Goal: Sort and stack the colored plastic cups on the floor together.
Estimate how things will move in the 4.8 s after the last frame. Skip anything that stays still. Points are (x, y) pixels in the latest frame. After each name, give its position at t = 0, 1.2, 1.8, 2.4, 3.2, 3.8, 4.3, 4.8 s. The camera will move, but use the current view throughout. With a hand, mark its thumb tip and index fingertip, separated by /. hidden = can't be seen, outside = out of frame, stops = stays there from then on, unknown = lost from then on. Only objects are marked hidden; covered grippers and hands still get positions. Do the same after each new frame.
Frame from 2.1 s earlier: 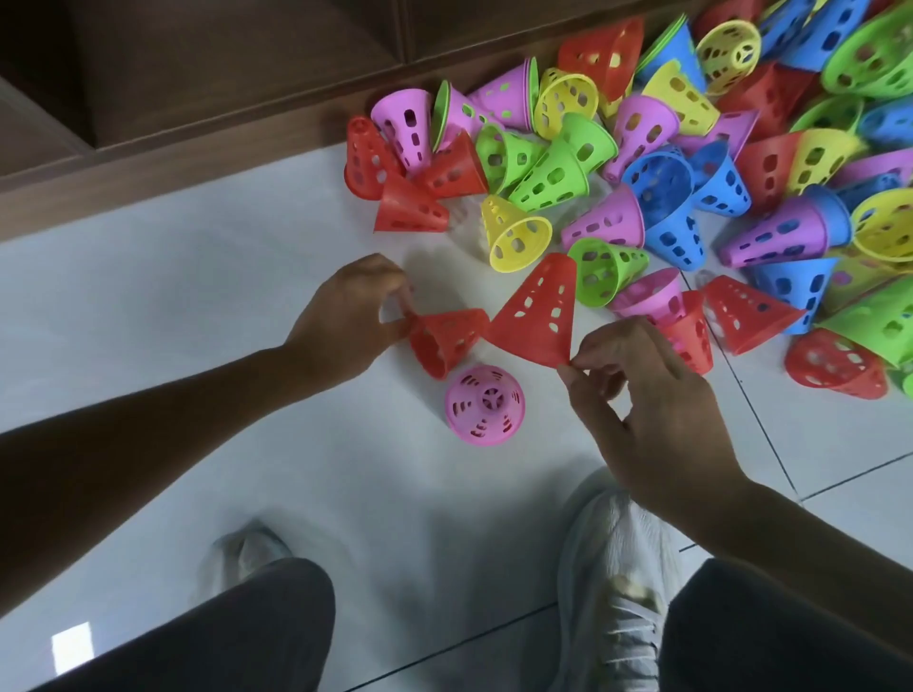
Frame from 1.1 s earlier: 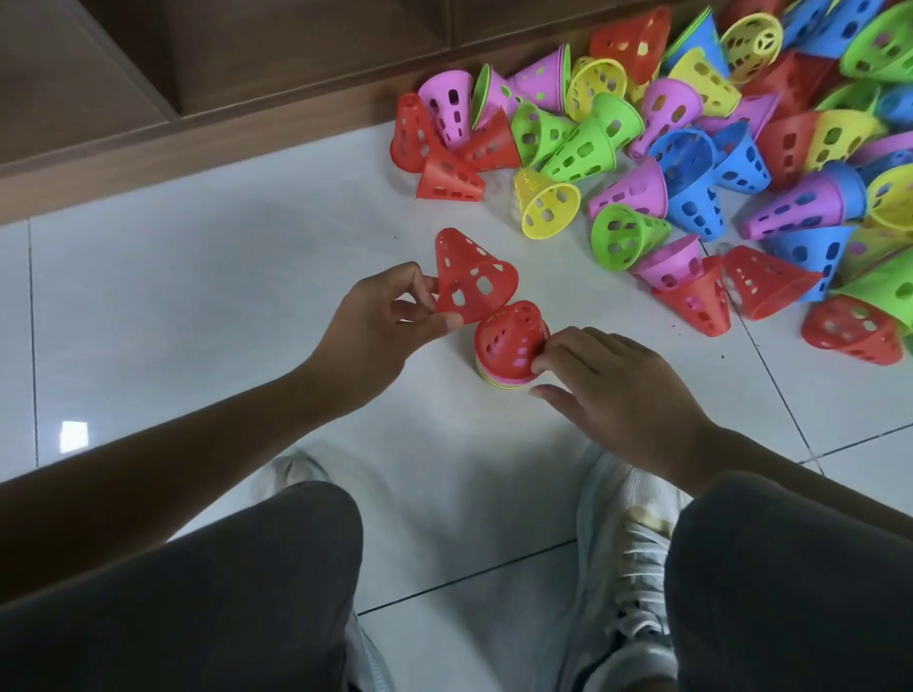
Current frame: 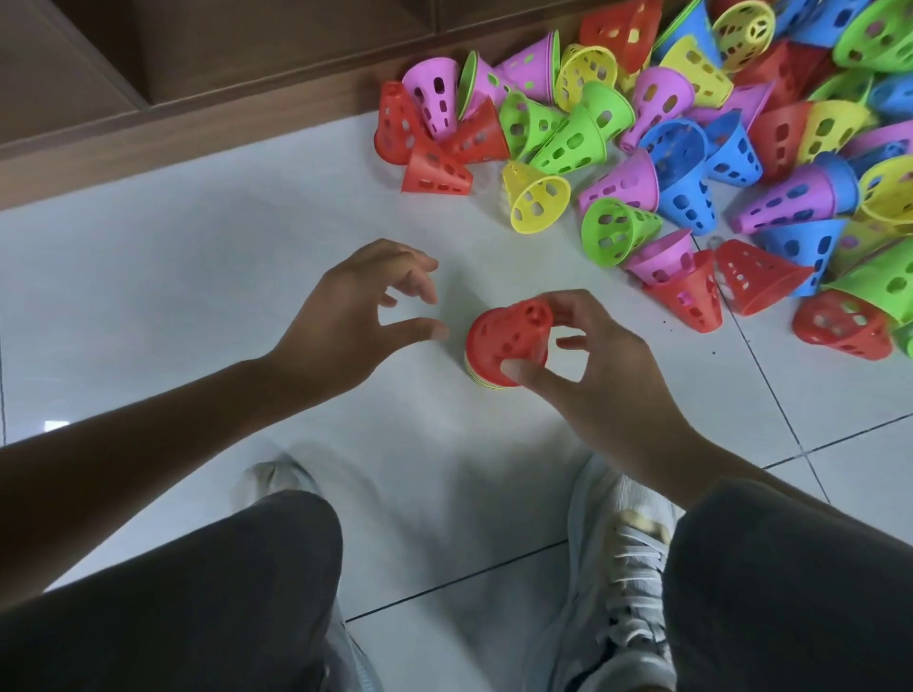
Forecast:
red plastic cup: (434, 171) (434, 171) (448, 224) (475, 238) (507, 343) (503, 370) hidden hidden
green plastic cup: (616, 231) (616, 231) (616, 245) (597, 273) (563, 260) (515, 299) (502, 346) (496, 347)
left hand: (446, 329)/(431, 304) (422, 216)/(423, 173) (437, 254)/(417, 233) (482, 294)/(451, 206) (501, 376)/(499, 311) (526, 336)/(510, 291) (506, 382)/(504, 302) (476, 313)/(472, 269)
right hand: (507, 362)/(529, 309) (617, 291)/(645, 232) (620, 287)/(642, 241) (640, 271)/(633, 259) (611, 285)/(619, 289) (543, 351)/(554, 348) (640, 310)/(662, 280) (652, 293)/(693, 241)

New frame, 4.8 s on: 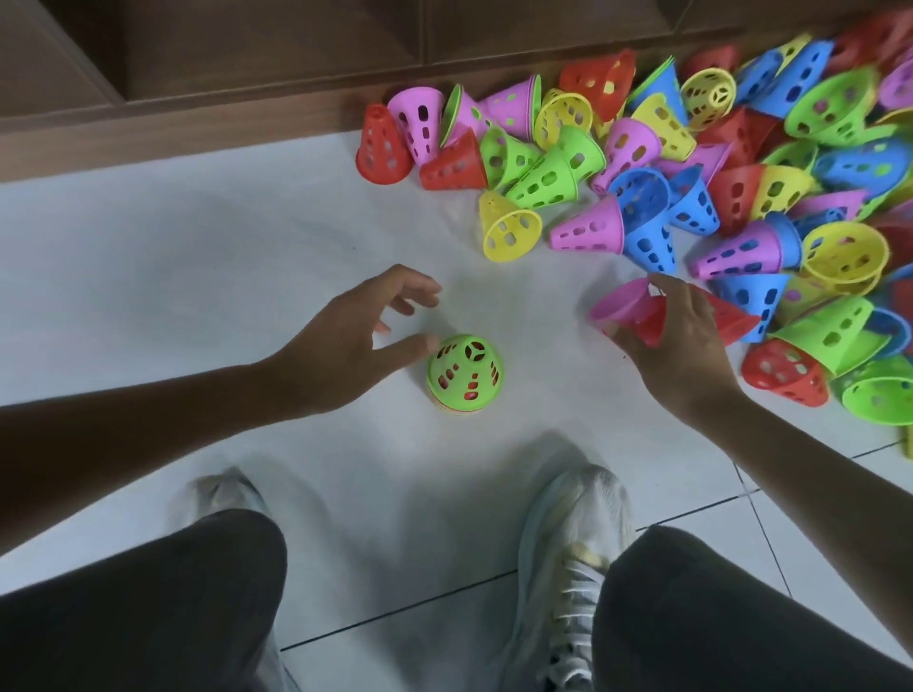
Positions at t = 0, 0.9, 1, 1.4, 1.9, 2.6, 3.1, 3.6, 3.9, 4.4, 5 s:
red cup with pink cup nested inside: (636, 311) (625, 315) (620, 314) (576, 313) (528, 327) (468, 339) (444, 358) (436, 394) hidden hidden hidden
yellow plastic cup: (508, 227) (508, 227) (510, 233) (500, 297) (494, 304) (418, 262) (402, 296) (465, 350) (463, 369) (460, 386) (460, 386)
left hand: (438, 337)/(438, 293) (486, 241)/(495, 197) (493, 244)/(504, 208) (506, 282)/(503, 271) (496, 319)/(469, 304) (410, 247)/(389, 271) (383, 268)/(368, 276) (461, 351)/(454, 311) (468, 381)/(468, 328) (416, 224)/(405, 192) (398, 162)/(381, 104)
right hand: (611, 329)/(651, 282) (590, 345)/(625, 302) (582, 345)/(620, 297) (524, 381)/(561, 291) (475, 413)/(491, 302) (446, 384)/(454, 296) (429, 396)/(451, 306) (530, 386)/(547, 321) (561, 344)/(567, 301) (580, 280)/(592, 227) (596, 269)/(588, 205)

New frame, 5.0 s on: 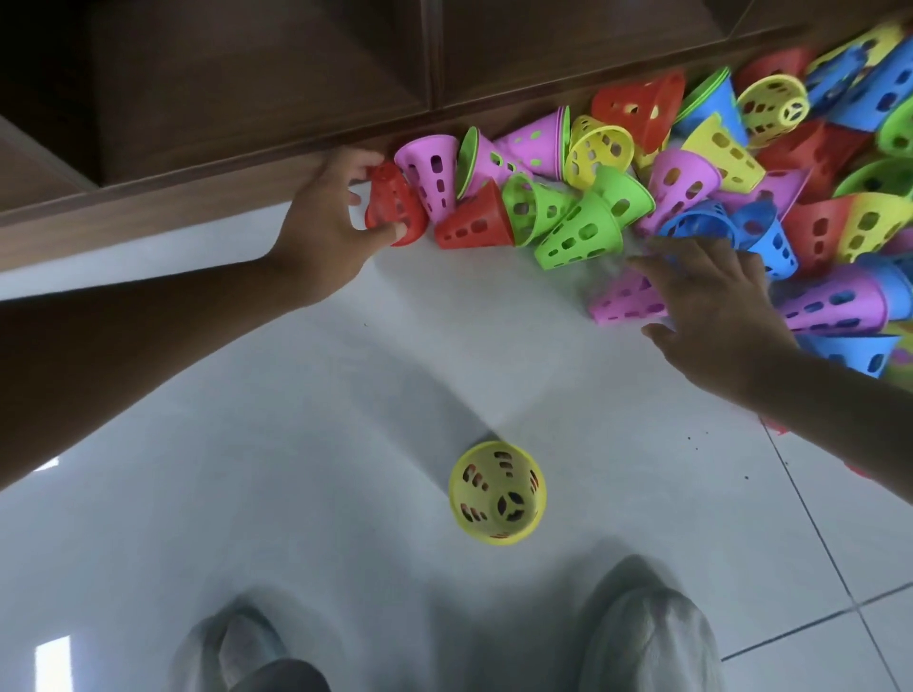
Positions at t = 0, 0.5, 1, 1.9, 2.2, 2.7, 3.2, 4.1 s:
stack of nested cups: (496, 492) (496, 492) (496, 492) (496, 492) (496, 492) (489, 419) (494, 344) (500, 330)
pink plastic cup: (628, 297) (600, 323) (509, 463) (492, 530) hidden hidden hidden hidden
red plastic cup: (395, 204) (406, 260) (405, 295) (494, 488) (498, 505) (504, 407) (503, 317) (503, 307)
left hand: (409, 229)/(385, 163) (415, 270)/(392, 231) (416, 301)/(390, 265) (504, 519)/(491, 434) (494, 529)/(507, 460) (410, 363)/(405, 303) (260, 211)/(254, 162) (436, 131)/(439, 104)
right hand: (650, 334)/(637, 260) (570, 357)/(589, 290) (496, 516)/(506, 403) (491, 590)/(536, 427) (477, 581)/(509, 440) (485, 465)/(505, 375) (473, 366)/(509, 292) (652, 229)/(672, 159)

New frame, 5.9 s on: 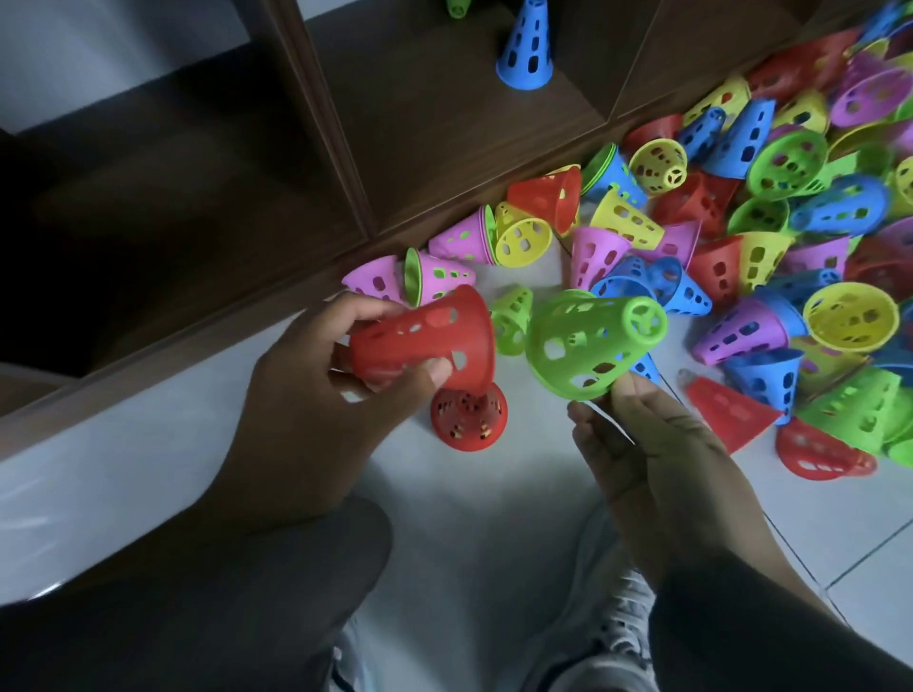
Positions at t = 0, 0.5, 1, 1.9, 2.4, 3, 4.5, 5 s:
red plastic cup: (428, 342) (456, 406) (463, 429) hidden hidden hidden hidden hidden
green plastic cup: (591, 342) (555, 355) (514, 369) (465, 410) (467, 410) (467, 410) hidden hidden
pink plastic cup: (375, 280) (375, 280) (375, 280) (381, 291) (374, 303) (411, 305) (463, 416) hidden
green plastic cup: (511, 320) (511, 320) (511, 320) (511, 320) (511, 320) (508, 345) (478, 356) (446, 403)
left hand: (438, 370)/(408, 318) (481, 436)/(445, 367) (479, 438)/(446, 403) (388, 324)/(374, 290) (377, 330)/(356, 306) (431, 361)/(382, 296) (423, 347)/(432, 349) (411, 315)/(413, 277)

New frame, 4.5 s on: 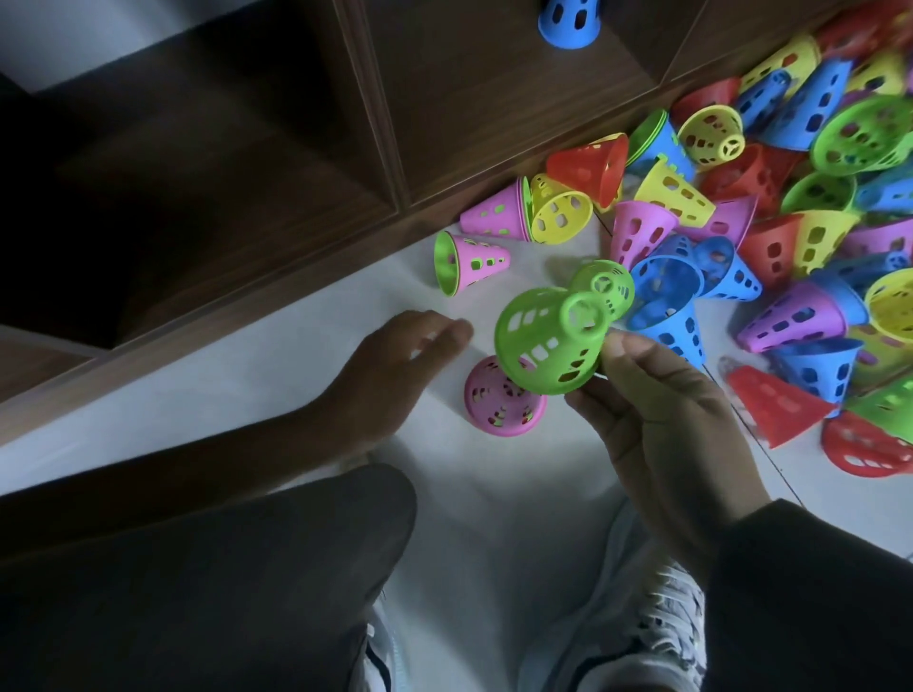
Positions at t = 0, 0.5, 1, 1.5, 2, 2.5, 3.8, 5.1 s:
stack of nested cups: (502, 401) (502, 401) (502, 401) (502, 401) (502, 401) (502, 401) (502, 401) (559, 295)
green plastic cup: (551, 338) (504, 385) (521, 389) (521, 389) (521, 389) (521, 389) hidden hidden
pink cup with green cup nested inside: (468, 263) (468, 263) (473, 262) (468, 277) (514, 258) (525, 338) (517, 425) hidden
green plastic cup: (603, 287) (603, 287) (603, 287) (603, 287) (598, 288) (602, 293) (514, 375) (575, 262)
left hand: (465, 325)/(467, 327) (445, 291)/(447, 251) (472, 299)/(459, 246) (478, 310)/(432, 271) (491, 309)/(483, 263) (517, 410)/(509, 314) (443, 350)/(447, 313) (525, 172)/(528, 160)
right hand: (606, 351)/(586, 349) (556, 387)/(542, 393) (607, 330)/(626, 304) (595, 303)/(607, 257) (592, 307)/(604, 262) (605, 302)/(615, 267) (515, 364)/(526, 326) (578, 252)/(593, 215)

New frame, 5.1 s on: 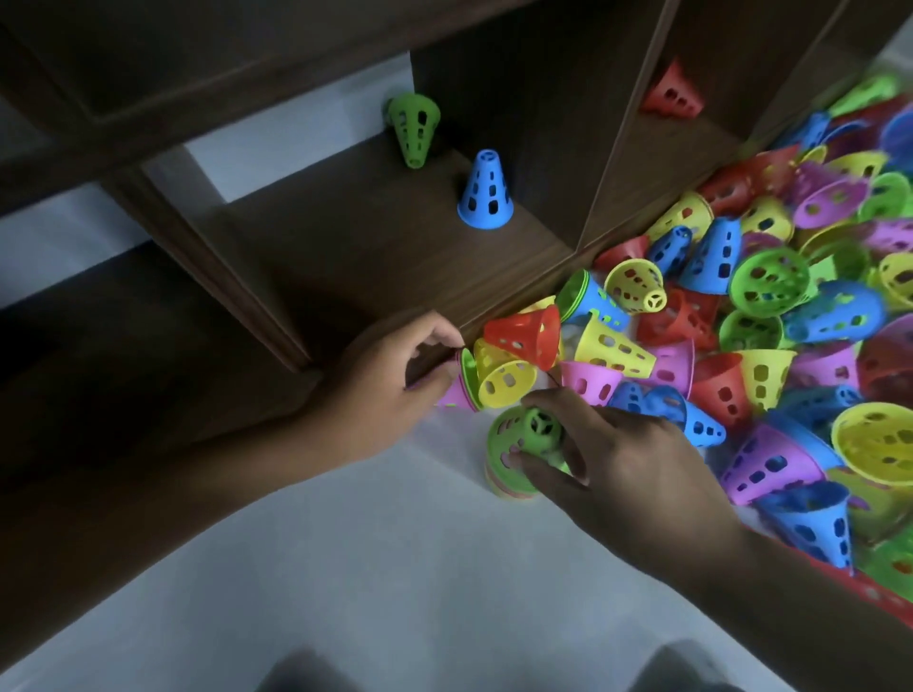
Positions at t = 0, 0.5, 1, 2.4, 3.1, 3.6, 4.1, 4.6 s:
red plastic cup: (525, 335) (525, 335) (532, 318) (639, 302) (549, 443) (593, 487) hidden hidden
green plastic cup: (414, 127) (414, 127) (419, 117) (459, 222) (433, 376) (509, 433) (525, 438) (527, 453)
left hand: (455, 363)/(457, 351) (474, 217)/(445, 181) (438, 141)/(400, 110) (485, 253)/(446, 170) (446, 435)/(435, 320) (567, 465)/(542, 391) (591, 479)/(557, 397) (567, 303)/(558, 305)
right hand: (519, 457)/(528, 409) (576, 312)/(571, 288) (526, 333)/(536, 261) (611, 365)/(608, 323) (517, 487)/(537, 397) (626, 503)/(638, 421) (666, 515)/(681, 459) (631, 527)/(650, 450)

